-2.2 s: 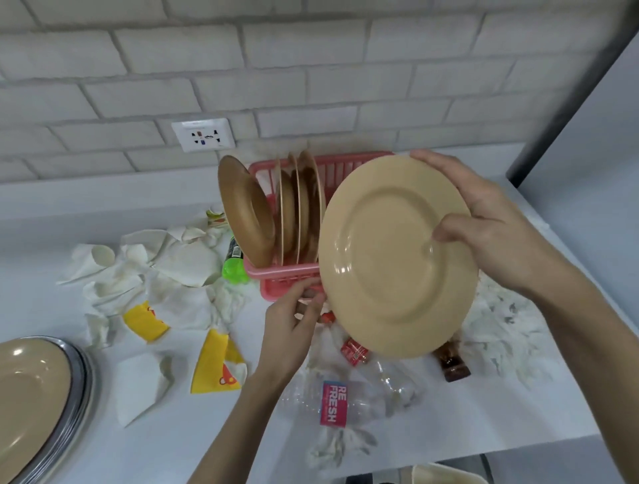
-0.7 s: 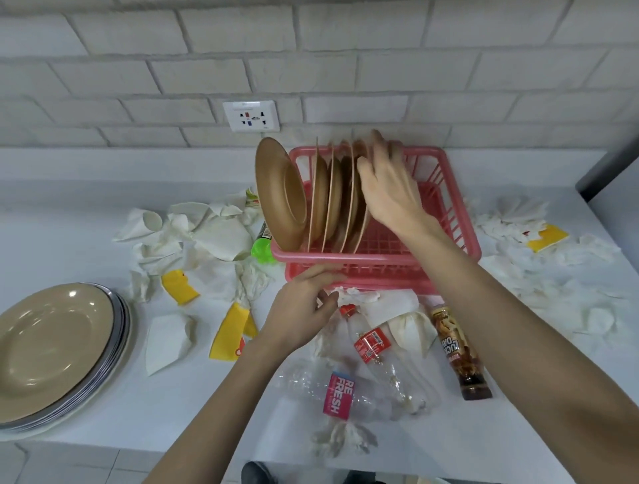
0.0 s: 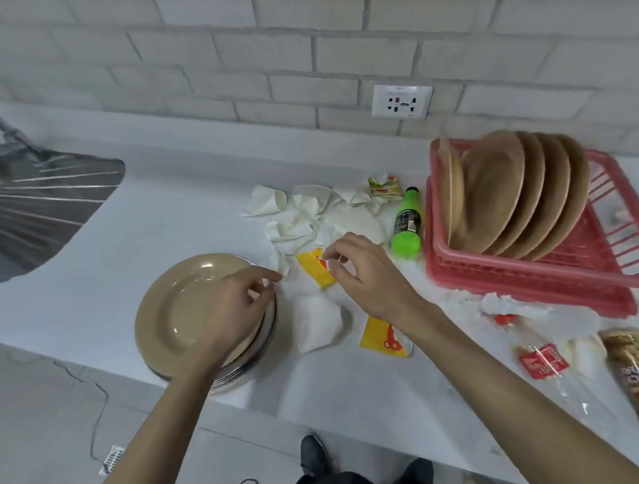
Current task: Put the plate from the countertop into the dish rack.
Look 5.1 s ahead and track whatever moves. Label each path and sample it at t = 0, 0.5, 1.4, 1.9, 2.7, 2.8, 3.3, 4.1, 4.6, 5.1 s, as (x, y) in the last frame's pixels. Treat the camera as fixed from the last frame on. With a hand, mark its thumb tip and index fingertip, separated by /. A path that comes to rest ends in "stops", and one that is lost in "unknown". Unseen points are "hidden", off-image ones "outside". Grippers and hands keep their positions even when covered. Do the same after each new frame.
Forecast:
tan plate: (198, 312) (210, 317) (232, 295) (339, 301) (572, 347) (609, 334) outside (550, 212) (544, 216) (542, 217)
left hand: (270, 285)/(282, 280) (188, 278)/(176, 259) (193, 261)/(189, 240) (296, 275)/(294, 248) (498, 311)/(501, 285) (519, 312)/(527, 285) (532, 303)/(547, 268) (523, 313)/(543, 297) (526, 312)/(545, 297) (531, 311)/(547, 298)
right hand: (333, 261)/(325, 264) (265, 291)/(260, 294) (286, 288)/(281, 269) (388, 290)/(392, 248) outside outside outside (588, 162)/(587, 132) (582, 166)/(569, 133) (576, 163)/(567, 134)

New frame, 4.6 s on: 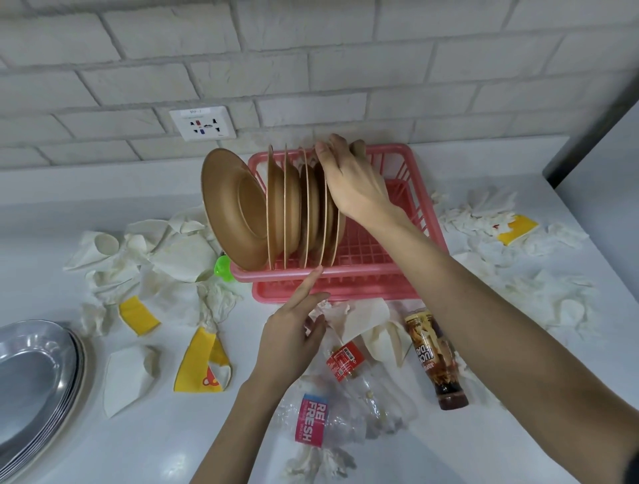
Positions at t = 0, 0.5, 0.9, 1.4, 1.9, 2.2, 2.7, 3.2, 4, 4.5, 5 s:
steel plate: (22, 387) (22, 387) (22, 387) (22, 387) (22, 387) (42, 387) (46, 391) (22, 376) (256, 371) (410, 359) (427, 216)
left hand: (319, 319)/(332, 301) (321, 318)/(333, 301) (296, 307)/(310, 297) (165, 324)/(176, 315) outside outside outside outside (211, 422)/(179, 377) (334, 409)/(331, 362) (327, 318)/(338, 285)
right hand: (337, 169)/(322, 139) (329, 168)/(320, 140) (316, 151)/(335, 132) (172, 275)/(175, 282) (51, 372)/(68, 377) (40, 374)/(59, 365) (43, 374)/(50, 345) (51, 367)/(39, 333) (235, 471)/(275, 340) (506, 472)/(522, 317) (476, 224)/(507, 119)

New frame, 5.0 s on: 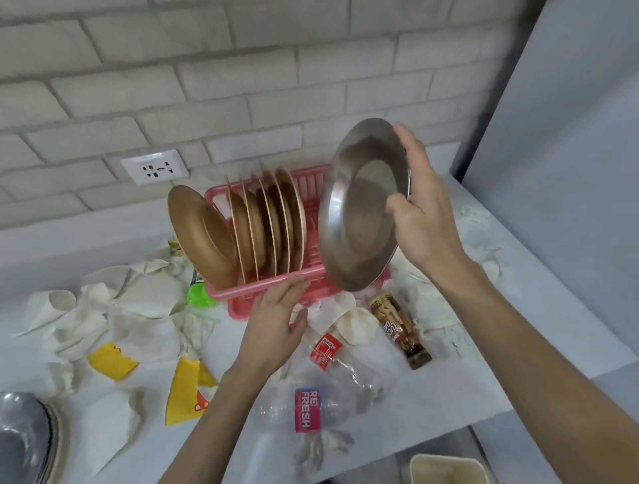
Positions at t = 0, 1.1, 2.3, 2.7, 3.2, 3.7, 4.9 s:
steel plate: (363, 205) (313, 200) (296, 200) (295, 202) (296, 197) (296, 207) (296, 207)
steel plate: (18, 439) (18, 439) (18, 439) (18, 439) (18, 439) (18, 439) (1, 479)
left hand: (304, 311)/(307, 282) (305, 319)/(310, 290) (303, 322)/(313, 299) (304, 320)/(313, 298) (297, 305)/(308, 289) (238, 337)/(249, 326) outside
right hand: (395, 202)/(398, 130) (324, 179)/(320, 139) (293, 178)/(291, 154) (291, 193)/(292, 167) (293, 198)/(295, 172) (271, 267)/(256, 244) outside

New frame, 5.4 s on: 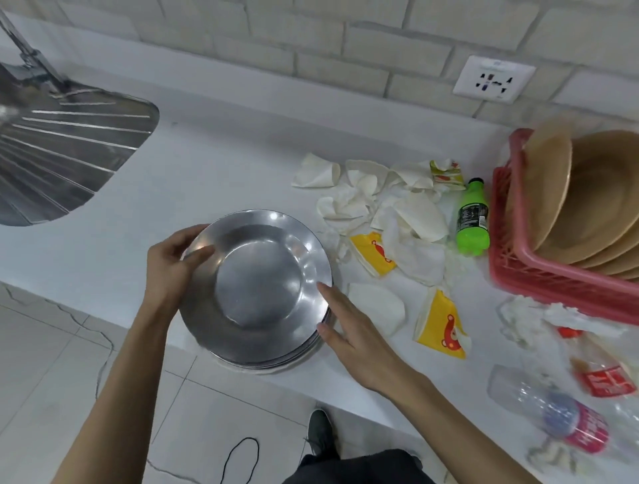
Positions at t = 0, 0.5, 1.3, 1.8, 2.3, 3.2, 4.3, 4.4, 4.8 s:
steel plate: (257, 285) (339, 303) outside outside outside outside outside outside outside
left hand: (212, 252)/(212, 229) (272, 257)/(273, 230) (615, 454)/(571, 382) outside outside outside (635, 334)/(638, 316) (638, 335)/outside outside
right hand: (318, 323)/(317, 281) (410, 330)/(424, 280) outside outside outside outside unknown

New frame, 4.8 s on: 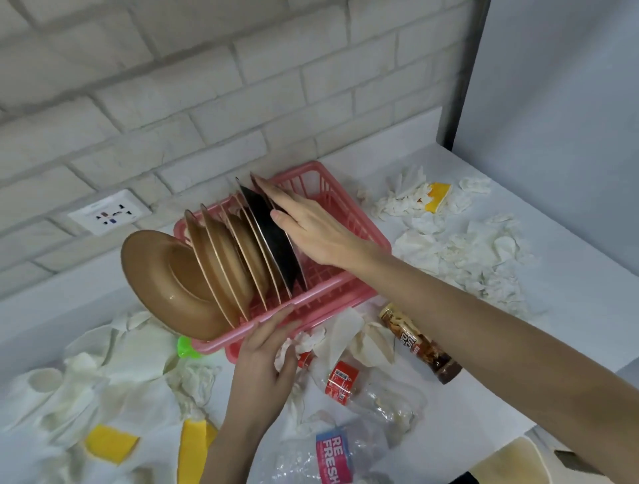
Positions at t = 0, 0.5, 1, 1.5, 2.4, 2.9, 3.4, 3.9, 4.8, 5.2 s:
steel plate: outside outside outside outside outside outside outside outside outside (360, 386)
left hand: (291, 345)/(304, 322) (281, 346)/(302, 321) (285, 384)/(297, 353) outside outside outside outside outside outside (285, 426)/(278, 390)
right hand: (274, 209)/(263, 173) (278, 228)/(271, 185) (313, 307)/(304, 257) outside outside outside outside outside outside/(417, 440) (426, 380)/(386, 293)

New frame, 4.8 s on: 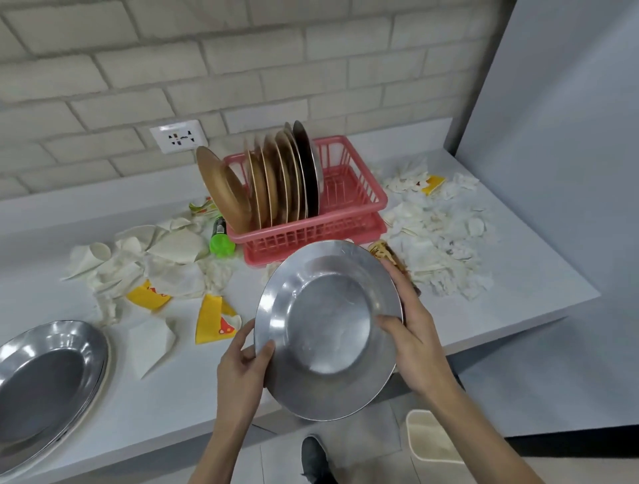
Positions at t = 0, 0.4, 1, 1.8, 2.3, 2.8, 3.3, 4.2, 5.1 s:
steel plate: (329, 328) (348, 244) (374, 140) (333, 154) (330, 154) (330, 151) (326, 143) hidden hidden
left hand: (272, 342)/(257, 316) (290, 286)/(290, 262) (316, 251)/(322, 218) (320, 243)/(322, 223) (319, 245)/(326, 227) (316, 239)/(326, 225) (257, 263)/(266, 252) outside outside
right hand: (381, 318)/(380, 260) (393, 232)/(380, 174) (405, 121)/(398, 74) (340, 133)/(336, 101) (316, 128)/(322, 106) (325, 135)/(331, 114) (273, 224)/(276, 237) (81, 376)/(75, 347) (69, 389)/(61, 357)

